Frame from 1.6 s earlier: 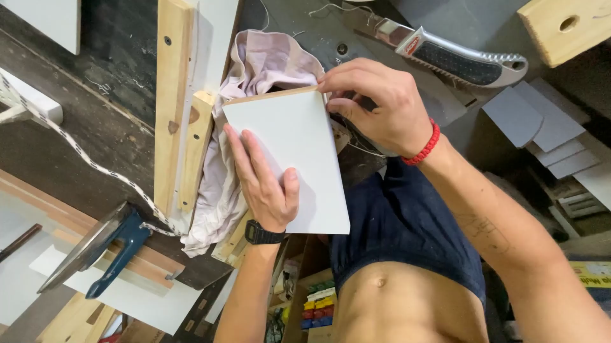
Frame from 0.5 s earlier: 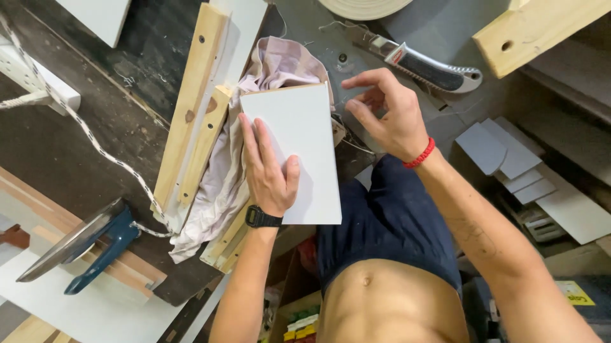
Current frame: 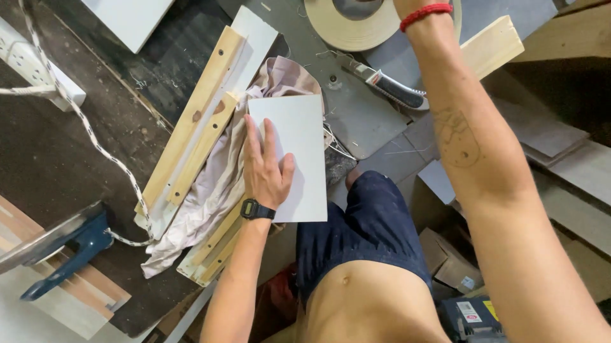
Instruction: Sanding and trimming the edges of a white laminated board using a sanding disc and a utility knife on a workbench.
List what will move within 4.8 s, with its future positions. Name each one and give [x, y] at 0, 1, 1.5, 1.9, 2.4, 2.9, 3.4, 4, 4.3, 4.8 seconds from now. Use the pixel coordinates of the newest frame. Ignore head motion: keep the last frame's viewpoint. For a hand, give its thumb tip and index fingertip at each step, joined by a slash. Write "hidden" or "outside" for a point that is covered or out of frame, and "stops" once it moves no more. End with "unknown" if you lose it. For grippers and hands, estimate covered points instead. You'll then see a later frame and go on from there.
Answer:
round sanding disc with holes: hidden [323, 124] [319, 88] [319, 84] [325, 149] [328, 180] [323, 196] [321, 133] [324, 201] [324, 218]
left hand: [290, 152]/[267, 120] [298, 149]/[278, 115] [300, 148]/[279, 113] [300, 149]/[281, 113] [300, 150]/[278, 114] [300, 148]/[280, 113] stops
right hand: [387, 36]/[391, 26] [321, 145]/[318, 116] [319, 110]/[316, 79] [318, 118]/[315, 85] [326, 171]/[322, 142] [328, 199]/[323, 172] [326, 215]/[317, 190] [323, 156]/[319, 130] [321, 217]/[320, 198] [326, 232]/[321, 216]

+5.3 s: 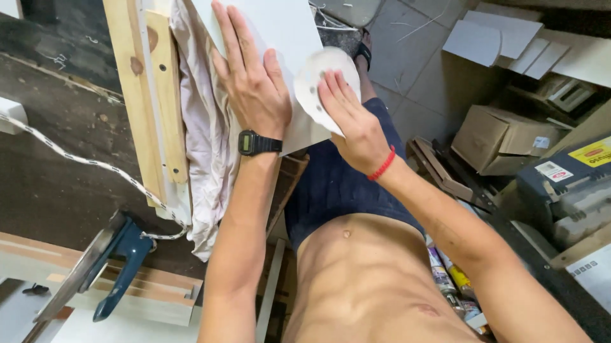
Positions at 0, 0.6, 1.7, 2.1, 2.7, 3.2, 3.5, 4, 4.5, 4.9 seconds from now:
white laminated board: [272, 59] [269, 47] [269, 44] [274, 45] [268, 36] [271, 29] [273, 28] [275, 34] [268, 39] [270, 41]
round sanding disc with holes: [327, 89] [338, 113] [343, 128] [322, 85] [287, 8] [434, 119] [438, 115] [391, 102] [402, 117] [373, 126]
left hand: [267, 47]/[232, 13] [265, 42]/[229, 4] [264, 41]/[230, 4] [267, 45]/[233, 6] [261, 40]/[226, 3] [272, 39]/[224, 10] [300, 25]/outside [319, 45]/outside [293, 23]/outside [287, 24]/outside
right hand: [337, 112]/[321, 87] [341, 132]/[334, 109] [360, 136]/[332, 119] unknown

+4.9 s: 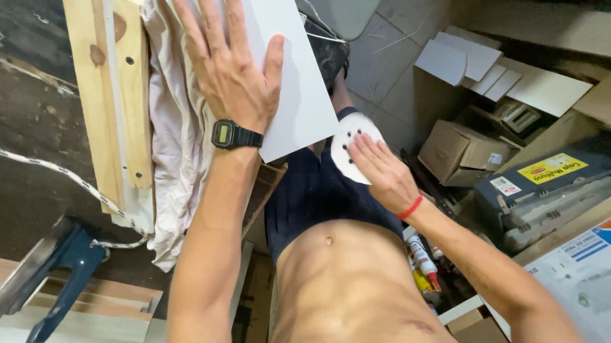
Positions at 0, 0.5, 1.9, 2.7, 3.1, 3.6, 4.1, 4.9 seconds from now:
white laminated board: [260, 55] [269, 56] [249, 44] [247, 43] [255, 51] [255, 52] [254, 54] [260, 60]
round sanding disc with holes: [358, 148] [349, 147] [306, 46] [305, 65] [322, 88] [345, 115] outside outside
left hand: [278, 39]/outside [279, 36]/outside [234, 29]/outside [231, 32]/outside [212, 28]/outside [237, 37]/[175, 3] [238, 39]/[184, 1] [234, 39]/[184, 3]
right hand: [376, 167]/[349, 150] [365, 162]/[342, 150] [334, 70]/[293, 44] [308, 88]/[286, 66] [332, 105]/[315, 84] [347, 134]/[318, 122] [290, 2]/outside [300, 21]/outside

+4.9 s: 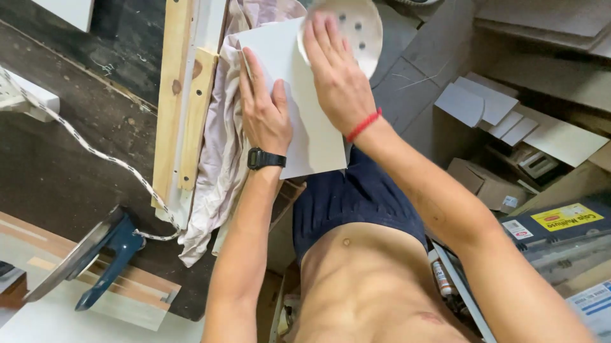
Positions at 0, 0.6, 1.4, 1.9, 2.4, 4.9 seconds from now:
round sanding disc with holes: [342, 36] [460, 67] [356, 43] [353, 33] [359, 79] hidden
left hand: [278, 81]/[247, 55] [333, 55]/[283, 4] [308, 63]/[262, 22] [301, 58]/[259, 23] [301, 58]/[259, 22] [363, 138]/[331, 100]
right hand: [330, 70]/[308, 39] [460, 94]/[461, 56] [331, 71]/[313, 44] [331, 63]/[311, 32] [336, 96]/[318, 68] unknown

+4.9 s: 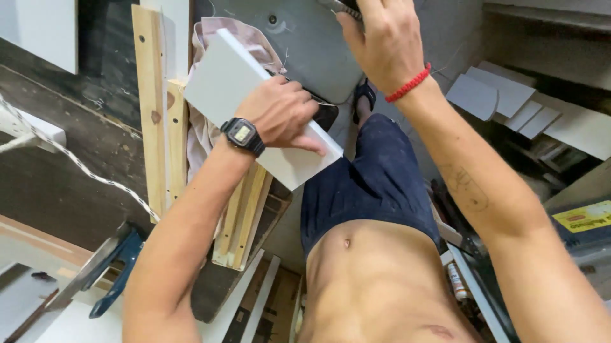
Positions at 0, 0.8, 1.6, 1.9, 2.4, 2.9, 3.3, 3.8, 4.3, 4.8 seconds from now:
white laminated board: [260, 110] [264, 130] [277, 118] [281, 114] [283, 111] [278, 111] stops
black and silver utility knife: hidden [355, 154] [339, 130] [339, 121] [342, 123] [338, 116] [338, 110] [338, 109] [339, 103] [339, 101]
left hand: [327, 155]/[293, 119] [300, 105]/[271, 97] [323, 128]/[295, 92] [324, 127]/[296, 90] [324, 126]/[296, 88] [314, 132]/[313, 105] [309, 130]/[317, 118] [311, 127]/[319, 116] [312, 131]/[313, 110] [313, 131]/[303, 104]

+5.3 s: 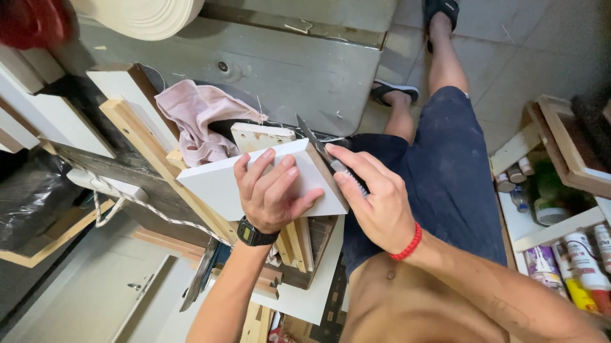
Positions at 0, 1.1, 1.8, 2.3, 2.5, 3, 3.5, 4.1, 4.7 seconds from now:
white laminated board: [265, 184] [255, 219] [219, 289] outside outside [260, 235] [264, 205] [256, 202] [251, 193]
black and silver utility knife: [334, 162] [327, 133] [298, 205] outside [336, 328] [355, 182] [360, 155] [330, 194] [330, 186]
left hand: [320, 189]/[295, 167] [225, 213]/[199, 207] outside outside outside [282, 212]/[259, 205] [290, 175]/[264, 172] [316, 189]/[289, 151] [308, 177]/[288, 154]
right hand: [343, 172]/[328, 151] [325, 159]/[313, 136] [276, 218]/[278, 190] outside [308, 323]/[305, 308] [318, 205]/[329, 185] [324, 176]/[332, 156] [333, 206]/[323, 178] [335, 196]/[328, 173]

